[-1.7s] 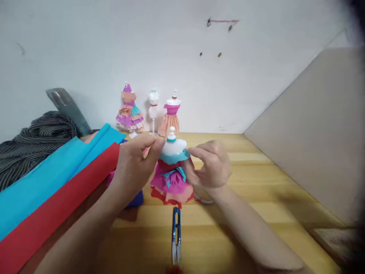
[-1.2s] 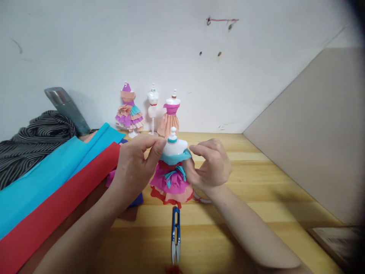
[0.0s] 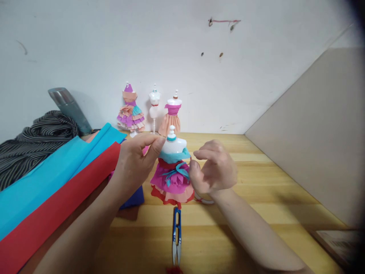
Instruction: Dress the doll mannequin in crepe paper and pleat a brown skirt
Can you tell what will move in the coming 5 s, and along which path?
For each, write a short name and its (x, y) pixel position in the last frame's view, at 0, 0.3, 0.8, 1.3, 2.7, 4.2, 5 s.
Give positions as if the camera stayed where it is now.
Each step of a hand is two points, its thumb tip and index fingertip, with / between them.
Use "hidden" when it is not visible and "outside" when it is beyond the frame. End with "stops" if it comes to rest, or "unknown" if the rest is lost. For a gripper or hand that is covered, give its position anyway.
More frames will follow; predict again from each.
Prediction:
white doll mannequin in teal collar and pink, peach and red tiered dress: (172, 167) (173, 168) (173, 168) (173, 168) (168, 185) (167, 187) (170, 181)
pink and teal crepe paper flower: (177, 177) (177, 176) (177, 177) (179, 178) (152, 186) (153, 188) (159, 186)
left hand: (164, 139)/(165, 153) (165, 140)/(164, 155) (166, 140)/(164, 155) (165, 141)/(164, 155) (159, 143)/(171, 154) (162, 145)/(172, 155) (167, 140)/(169, 156)
right hand: (193, 159)/(192, 158) (190, 152)/(187, 153) (193, 154)/(190, 156) (190, 158)/(188, 158) (183, 169)/(177, 162) (179, 164)/(178, 171) (185, 163)/(182, 163)

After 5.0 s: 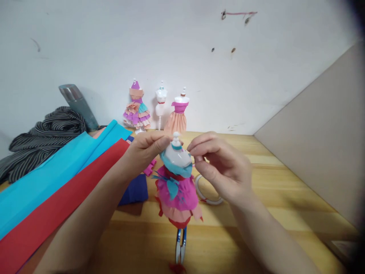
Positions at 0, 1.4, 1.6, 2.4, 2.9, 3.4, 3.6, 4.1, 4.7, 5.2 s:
white doll mannequin in teal collar and pink, peach and red tiered dress: (177, 179) (188, 169) (189, 169) (186, 164) stops
pink and teal crepe paper flower: (166, 183) (196, 173) (196, 175) (196, 173) (196, 173) (195, 173) (194, 173) (195, 172) (193, 173) (192, 235)
left hand: (176, 137)/(176, 154) (190, 159)/(199, 156) (192, 157)/(199, 158) (168, 157)/(179, 151) (171, 146)/(175, 150) (168, 147)/(174, 146) (168, 145)/(171, 148) (182, 152)/(189, 153) (179, 148)/(181, 156) (181, 149)/(180, 156)
right hand: (193, 161)/(191, 160) (204, 141)/(201, 141) (204, 141)/(200, 142) (204, 141)/(200, 140) (204, 141)/(200, 140) (203, 140)/(198, 141) (202, 140)/(197, 141) (202, 139)/(196, 139) stops

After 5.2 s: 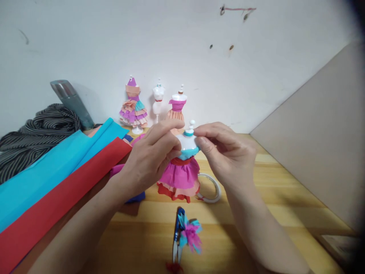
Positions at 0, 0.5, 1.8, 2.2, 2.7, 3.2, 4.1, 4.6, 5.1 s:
roll of white double-sided tape: (208, 188) (208, 188) (208, 188) (208, 188) (208, 188) (208, 189) (220, 237) (194, 232) (212, 201)
left hand: (178, 148)/(177, 156) (180, 150)/(178, 152) (179, 144)/(184, 141) (195, 182)/(196, 148) unknown
right hand: (198, 137)/(191, 137) (197, 136)/(190, 137) (201, 141)/(197, 138) (202, 135)/(198, 132) (213, 140)/(205, 130) (212, 187)/(205, 185) outside outside (230, 223)/(227, 224)

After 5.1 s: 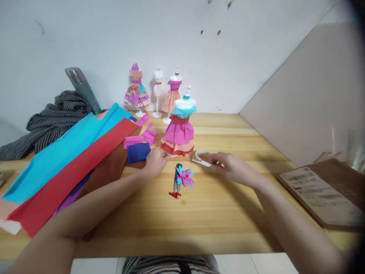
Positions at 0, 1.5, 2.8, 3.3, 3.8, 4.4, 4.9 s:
roll of white double-sided tape: (204, 158) (194, 155) (201, 133) (206, 134) (211, 132) (213, 134) (208, 136)
left hand: (169, 156)/(167, 158) (170, 161)/(167, 165) (193, 120)/(184, 130) (191, 116)/(181, 128) (190, 120)/(184, 126) (198, 125)/(190, 130) (198, 124)/(190, 132)
right hand: (214, 166)/(212, 167) (218, 147)/(209, 150) (220, 124)/(210, 131) (229, 121)/(212, 116) (230, 115)/(220, 107) (226, 113)/(222, 114) (220, 113)/(215, 122)

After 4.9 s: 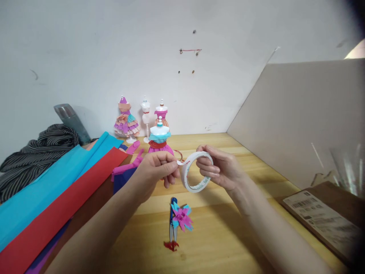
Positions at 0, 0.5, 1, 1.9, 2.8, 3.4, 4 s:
roll of white double-sided tape: (197, 171) (196, 169) (197, 167) (196, 194) (188, 188) (184, 183) (183, 179)
left hand: (182, 164)/(176, 171) (185, 168)/(180, 173) (186, 177)/(183, 180) (184, 183)/(189, 192) (191, 182)/(185, 177) (186, 183)/(190, 185) (186, 180)/(186, 183)
right hand: (204, 148)/(201, 156) (204, 148)/(204, 159) (204, 151)/(199, 155) (200, 158)/(201, 166) (193, 172)/(200, 179) (194, 178)/(199, 184) (193, 177)/(194, 182)

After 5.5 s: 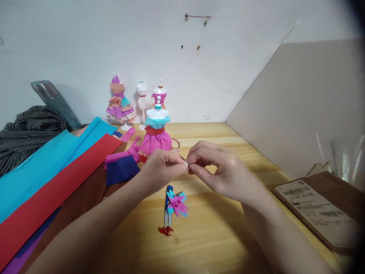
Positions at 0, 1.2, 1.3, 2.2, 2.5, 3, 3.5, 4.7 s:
roll of white double-sided tape: (186, 162) (187, 165) (187, 165) (188, 165) (191, 155) (191, 153) (192, 155) (194, 169)
left hand: (189, 167)/(188, 176) (185, 169)/(184, 178) (185, 169)/(183, 178) (188, 172)/(190, 179) (187, 169)/(182, 181) (187, 169)/(184, 183) (190, 170)/(186, 184) (193, 171)/(195, 182)
right hand: (193, 164)/(192, 171) (192, 165)/(186, 174) (192, 166)/(185, 174) (195, 166)/(190, 176) (195, 166)/(189, 176) (198, 166)/(195, 176) (196, 167)/(193, 176) (201, 170)/(197, 177)

